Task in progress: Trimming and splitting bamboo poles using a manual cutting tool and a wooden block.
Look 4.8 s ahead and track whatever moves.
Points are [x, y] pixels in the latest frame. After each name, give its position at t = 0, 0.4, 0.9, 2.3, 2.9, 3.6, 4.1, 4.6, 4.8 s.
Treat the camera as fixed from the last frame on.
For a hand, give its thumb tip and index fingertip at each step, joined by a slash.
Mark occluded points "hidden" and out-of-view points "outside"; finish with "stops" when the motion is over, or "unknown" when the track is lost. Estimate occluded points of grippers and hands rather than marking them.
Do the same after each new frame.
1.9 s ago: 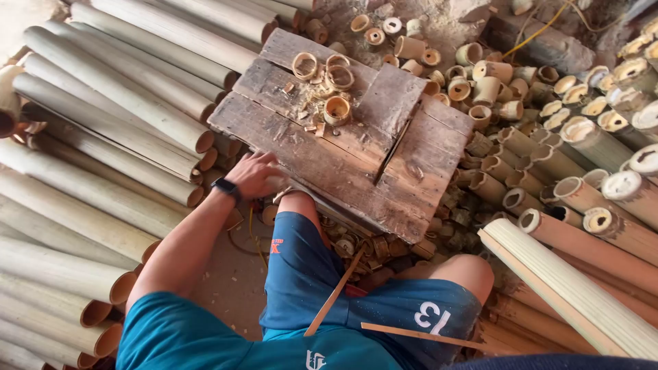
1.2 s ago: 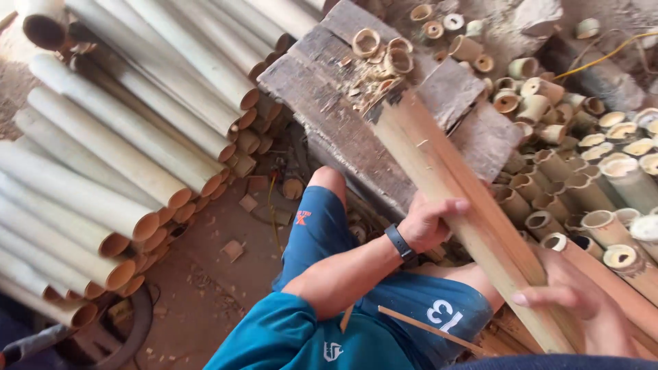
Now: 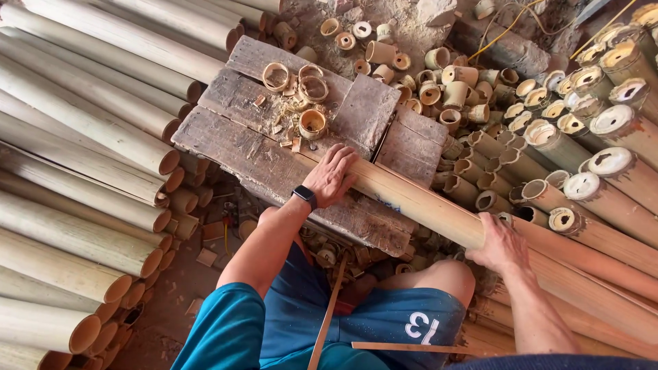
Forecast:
cracked bamboo pole with blue writing: [473, 231] [470, 221] [470, 223] [475, 228] [480, 230] [487, 254] [475, 252] [494, 229] [463, 241]
shorter thin bamboo strip: hidden hidden hidden hidden hidden hidden [521, 362] [445, 344] [445, 344]
short bamboo offcut: hidden hidden hidden [325, 164] [333, 162] outside hidden hidden hidden
left hand: [355, 175]/[356, 152] [354, 157]/[353, 151] [352, 159]/[349, 153] [348, 149]/[345, 149] [347, 160]/[336, 146] [405, 220]/[421, 163] [367, 229]/[398, 202] [373, 216]/[399, 191] [387, 246]/[395, 227]
right hand: [468, 254]/[483, 215] [468, 247]/[487, 207] [470, 250]/[494, 218] [469, 245]/[495, 209] [464, 251]/[490, 211] [471, 269]/[503, 239] [488, 348]/[508, 354] [436, 325]/[441, 305] [437, 268]/[418, 253]

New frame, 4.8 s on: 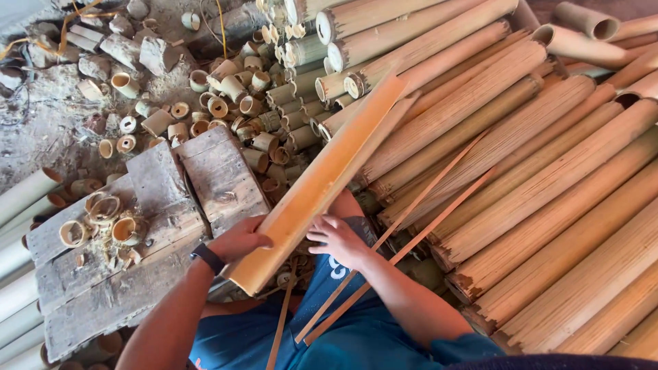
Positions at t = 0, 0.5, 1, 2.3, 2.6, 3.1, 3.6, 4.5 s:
cracked bamboo pole with blue writing: [321, 180] [333, 189] [412, 164] hidden hidden hidden hidden hidden
thick pale bamboo pole: [588, 265] [588, 265] [588, 265] [588, 265] [638, 216] [594, 169] [382, 167] [374, 206]
long thin bamboo strip: [391, 231] [391, 231] [391, 231] [409, 183] [422, 217] [436, 213] [398, 262] [439, 257]
shorter thin bamboo strip: [401, 253] [401, 253] [401, 253] [403, 218] [414, 224] [419, 232] [403, 255] [399, 270]
left hand: [272, 242]/[276, 221] [285, 262]/[287, 213] [323, 255]/[313, 210] [311, 312]/[307, 295] [337, 294]/[334, 273] [411, 268]/[409, 219] [287, 280]/[278, 230] [252, 301]/[253, 267]
right hand: [318, 217]/[316, 216] [317, 215]/[309, 211] [377, 209]/[376, 199] [511, 258]/[551, 252] [537, 263]/[607, 277] [500, 239]/[492, 210] [390, 267]/[391, 259] [389, 269]/[384, 259]

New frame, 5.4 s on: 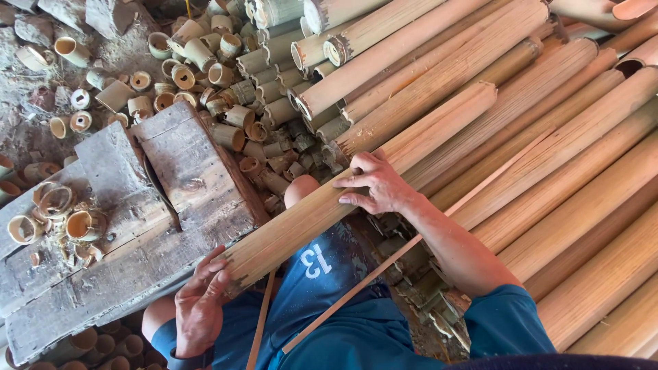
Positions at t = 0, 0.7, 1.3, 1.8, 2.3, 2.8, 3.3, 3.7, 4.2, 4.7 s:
thick pale bamboo pole: [358, 187] [362, 176] [339, 136] [319, 119] [309, 124] [302, 121] [305, 120] [300, 125] [306, 131] [305, 125]
shorter thin bamboo strip: [368, 170] [329, 155] [296, 143] [272, 130] hidden hidden hidden hidden hidden hidden
left hand: [222, 275]/[224, 264] [218, 261]/[222, 250] [278, 194]/[256, 166] [267, 177]/[238, 147] [261, 178]/[235, 151] [260, 175]/[233, 148] [263, 173]/[231, 141] [264, 179]/[230, 148] [261, 180]/[228, 152] [255, 172]/[226, 141]
right hand: [341, 203]/[336, 185] [380, 180]/[363, 156] [352, 160]/[328, 119] [335, 144]/[316, 105] [333, 141]/[318, 99] [329, 142]/[318, 99] [327, 143]/[323, 102] [326, 140]/[325, 106] [326, 143]/[320, 107] [318, 151]/[313, 118]

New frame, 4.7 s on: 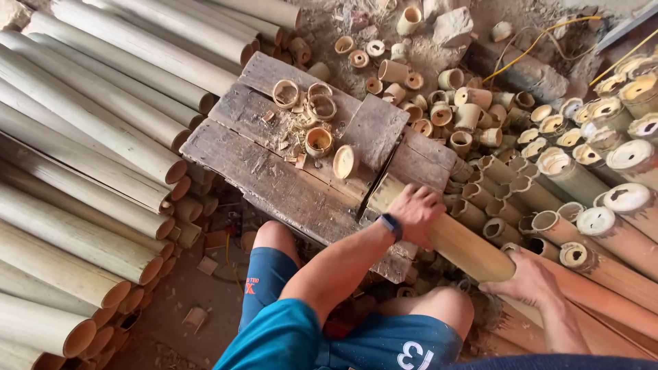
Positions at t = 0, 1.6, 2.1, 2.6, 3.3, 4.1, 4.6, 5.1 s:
thick pale bamboo pole: [509, 272] [517, 361] outside outside [493, 316] [525, 300] [518, 276] [512, 265]
shorter thin bamboo strip: hidden hidden hidden hidden hidden [509, 270] [496, 248] hidden
bamboo node ring: [344, 161] [344, 161] [350, 159] [402, 103] hidden hidden hidden hidden
left hand: [434, 250]/[444, 208] [396, 263]/[389, 256] [346, 185]/[351, 173] [392, 109]/[373, 73] [441, 231]/[432, 215] [422, 263]/[445, 230] [422, 251]/[445, 214] [429, 249]/[434, 202]

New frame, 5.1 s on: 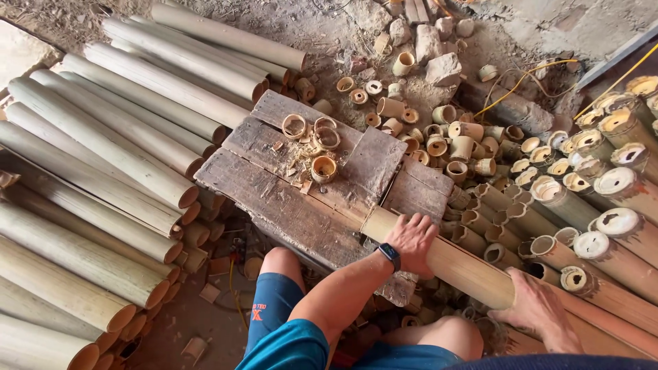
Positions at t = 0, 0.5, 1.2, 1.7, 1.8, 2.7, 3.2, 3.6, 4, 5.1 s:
thick pale bamboo pole: [509, 293] [510, 294] [512, 294] [511, 296] [511, 297] outside outside outside outside outside
left hand: [429, 276]/[432, 229] [431, 275]/[438, 227] [429, 279]/[436, 233] [432, 279]/[438, 233] [428, 282]/[436, 241] [393, 271]/[382, 242] [382, 305]/[374, 269] [380, 334]/[376, 293] outside/[401, 319] outside/[345, 356]
right hand: [492, 318]/[507, 275] [492, 315]/[513, 275] [487, 312]/[512, 276] [487, 307]/[507, 279] [488, 307]/[514, 270] [473, 364]/[501, 319] outside/[505, 356] outside outside outside

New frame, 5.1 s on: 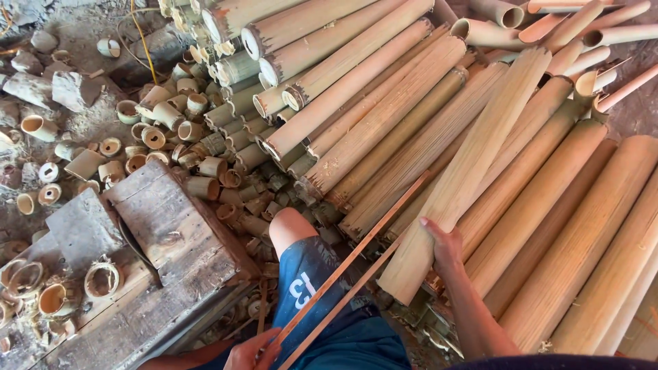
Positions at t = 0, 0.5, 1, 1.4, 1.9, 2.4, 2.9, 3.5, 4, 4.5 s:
thick pale bamboo pole: [468, 173] [532, 70] hidden hidden hidden hidden [529, 57] stops
slender bamboo pole with frayed ends: [617, 267] [617, 267] [614, 251] [585, 226] [367, 177] [301, 207] [289, 219] [287, 216] [296, 220] [293, 220]
long thin bamboo strip: [375, 267] [374, 246] [373, 231] [382, 222] [381, 226] [363, 281] [379, 270] [379, 270] [379, 270] [379, 264]
shorter thin bamboo strip: [350, 259] [343, 269] [338, 278] [345, 266] [347, 271] [358, 289] [365, 291] [328, 293] [317, 233] [342, 252]
right hand: [424, 221]/[431, 216] [486, 131]/[515, 127] [559, 296]/[606, 318] [520, 259]/[531, 258] [365, 221]/[352, 217] [352, 296]/[354, 286] [341, 295]/[343, 284] [336, 292]/[324, 288] [308, 266]/[301, 256] [368, 302]/[361, 295]

